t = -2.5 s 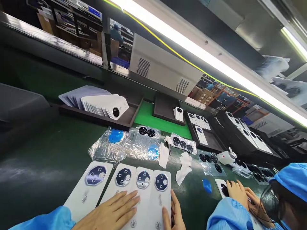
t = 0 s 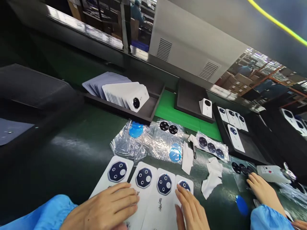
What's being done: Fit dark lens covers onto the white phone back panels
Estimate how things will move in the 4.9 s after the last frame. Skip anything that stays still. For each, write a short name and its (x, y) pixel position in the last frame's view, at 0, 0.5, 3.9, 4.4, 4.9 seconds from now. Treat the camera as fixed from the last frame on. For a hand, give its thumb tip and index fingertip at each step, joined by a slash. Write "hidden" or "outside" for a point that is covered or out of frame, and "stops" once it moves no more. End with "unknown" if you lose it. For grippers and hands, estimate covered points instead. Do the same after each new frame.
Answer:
white phone back panel: (109, 187) (107, 192) (109, 188) stops
left hand: (129, 224)/(138, 207) (100, 169)/(112, 167) unknown
right hand: (181, 204)/(178, 193) (241, 179)/(234, 178) unknown

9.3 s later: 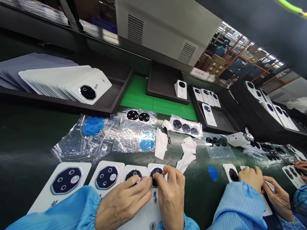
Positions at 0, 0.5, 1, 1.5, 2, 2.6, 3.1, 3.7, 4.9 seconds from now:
left hand: (144, 190)/(148, 190) (140, 192)/(145, 193) (110, 205)/(123, 202) (116, 205)/(125, 200) (113, 207)/(124, 201) (112, 204)/(123, 201) (105, 198)/(121, 193) (108, 197)/(121, 192) (59, 211)/(87, 204)
right hand: (161, 176)/(155, 177) (171, 172)/(166, 176) (153, 186)/(146, 191) (143, 184)/(136, 185) (142, 182)/(133, 185) (144, 175)/(138, 181) (140, 174)/(136, 179) (128, 178)/(128, 180) (127, 187)/(130, 192)

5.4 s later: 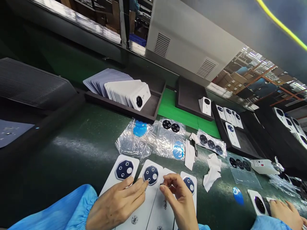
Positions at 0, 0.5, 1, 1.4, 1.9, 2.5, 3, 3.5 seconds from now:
left hand: (139, 193)/(144, 191) (139, 194)/(144, 191) (140, 194)/(145, 191) (139, 195)/(145, 191) (139, 193)/(145, 190) (137, 183)/(145, 182) (139, 186)/(146, 182) (139, 186)/(145, 182)
right hand: (162, 183)/(161, 183) (160, 177)/(155, 180) (160, 173)/(154, 176) (159, 174)/(151, 176) (163, 170)/(156, 174) (164, 170)/(159, 174) (155, 166)/(150, 171) (156, 167)/(150, 172)

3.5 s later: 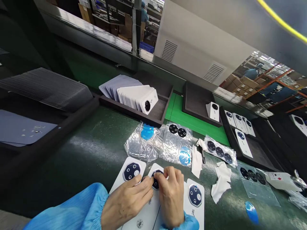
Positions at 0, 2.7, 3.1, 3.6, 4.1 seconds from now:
left hand: (146, 190)/(151, 187) (112, 193)/(120, 189) (111, 192)/(121, 187) (112, 189)/(121, 187) (111, 187)/(122, 186)
right hand: (162, 172)/(156, 177) (145, 176)/(145, 175) (135, 172)/(132, 174) stops

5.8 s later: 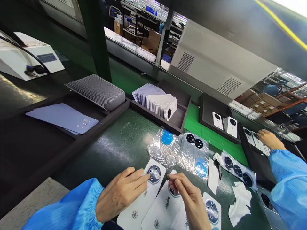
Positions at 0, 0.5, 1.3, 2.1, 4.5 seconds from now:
right hand: (175, 178)/(168, 180) (164, 178)/(161, 170) (158, 164)/(155, 166) (156, 164)/(152, 170) unknown

